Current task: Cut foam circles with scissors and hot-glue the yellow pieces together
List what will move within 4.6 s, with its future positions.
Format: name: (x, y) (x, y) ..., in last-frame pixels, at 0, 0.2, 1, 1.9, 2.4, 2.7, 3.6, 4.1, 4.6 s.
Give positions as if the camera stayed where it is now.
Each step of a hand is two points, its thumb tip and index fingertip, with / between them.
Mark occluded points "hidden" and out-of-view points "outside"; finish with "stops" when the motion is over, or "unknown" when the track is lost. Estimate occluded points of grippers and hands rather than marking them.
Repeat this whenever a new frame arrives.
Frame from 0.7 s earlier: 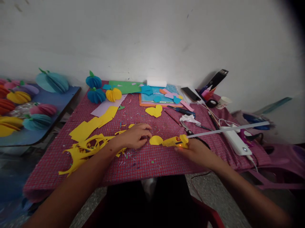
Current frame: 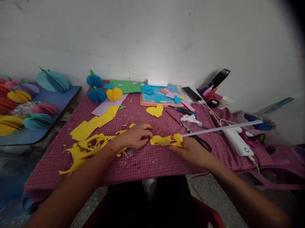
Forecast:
yellow hot glue gun: (171, 141) (170, 141) (169, 140) (172, 134) hidden hidden (177, 141) (204, 132) (202, 134)
right hand: (171, 147)/(170, 147) (170, 147)/(169, 146) (169, 147)/(167, 145) (170, 140)/(171, 141) unknown

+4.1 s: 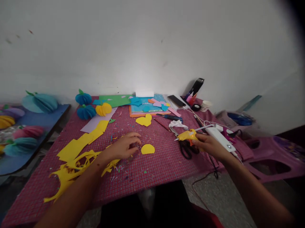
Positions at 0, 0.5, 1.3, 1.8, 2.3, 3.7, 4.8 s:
yellow foam circle piece: (124, 140) (126, 141) (140, 142) (148, 146) (149, 148) (148, 149) (149, 155)
left hand: (136, 147)/(141, 145) (125, 144)/(130, 138) (138, 139)/(136, 140) (145, 147)/(148, 145) (144, 148)/(148, 146) (144, 150)/(147, 147) (146, 172)/(154, 159)
right hand: (192, 141)/(195, 146) (193, 139)/(193, 140) (144, 144)/(145, 137) (153, 145)/(152, 146) (154, 147)/(152, 147) (154, 148)/(153, 147) (155, 164)/(148, 157)

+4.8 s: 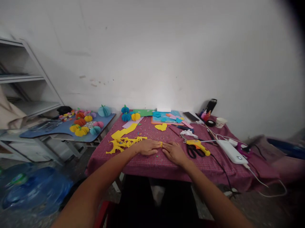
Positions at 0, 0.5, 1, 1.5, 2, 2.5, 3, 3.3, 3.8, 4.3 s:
yellow foam circle piece: (161, 144) (160, 146) (160, 144) (161, 144) (162, 144) (162, 144) (164, 140) (162, 139) (162, 140) (159, 135)
right hand: (164, 151)/(160, 146) (163, 150)/(160, 145) (161, 152)/(160, 143) (162, 155)/(160, 145) (170, 148)/(166, 145) (170, 145)/(166, 138) (168, 143)/(166, 143) (170, 142)/(166, 140) stops

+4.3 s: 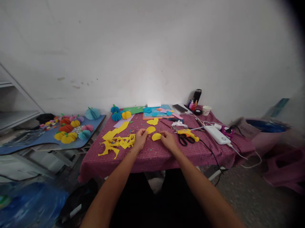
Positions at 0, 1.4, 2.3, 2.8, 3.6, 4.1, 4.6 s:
yellow hot glue gun: (186, 133) (193, 123) (167, 133) (170, 132) (171, 132) hidden hidden
left hand: (148, 132)/(148, 132) (150, 129)/(151, 126) (148, 129)/(150, 126) (155, 141)/(155, 131) (156, 138)/(157, 134) stops
right hand: (161, 136)/(158, 133) (190, 130)/(191, 132) (166, 137)/(165, 138) (168, 136)/(170, 139) (170, 135)/(172, 139) unknown

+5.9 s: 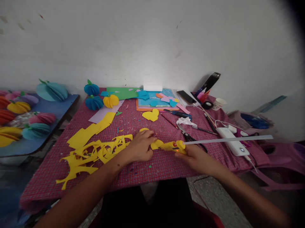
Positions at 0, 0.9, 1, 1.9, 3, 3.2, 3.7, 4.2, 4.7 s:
yellow hot glue gun: (174, 146) (167, 145) (166, 145) (168, 142) (176, 140) (174, 140) (167, 143) (170, 147) (174, 147)
right hand: (176, 154)/(170, 151) (169, 153)/(165, 151) (169, 152)/(164, 150) (170, 150)/(165, 149) (177, 148)/(173, 147) (175, 148)/(171, 146) (168, 151)/(163, 148) (172, 155)/(169, 155) (176, 155)/(170, 153)

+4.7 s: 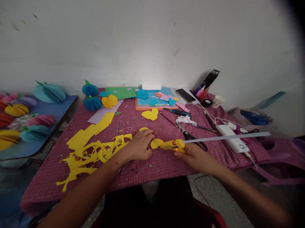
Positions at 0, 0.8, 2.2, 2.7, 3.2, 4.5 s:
yellow hot glue gun: (174, 146) (192, 139) (218, 134) stops
yellow foam circle piece: (143, 129) hidden (160, 142) (160, 142) (160, 144) (165, 145)
left hand: (149, 150)/(156, 140) (146, 145)/(155, 136) (159, 140)/(159, 142) (158, 139)/(158, 142) (157, 140)/(158, 143) (163, 149)/(168, 142)
right hand: (176, 154)/(170, 152) (190, 147)/(189, 151) (214, 140)/(211, 138) (214, 139)/(211, 138) (214, 140)/(211, 138) (215, 139)/(212, 136)

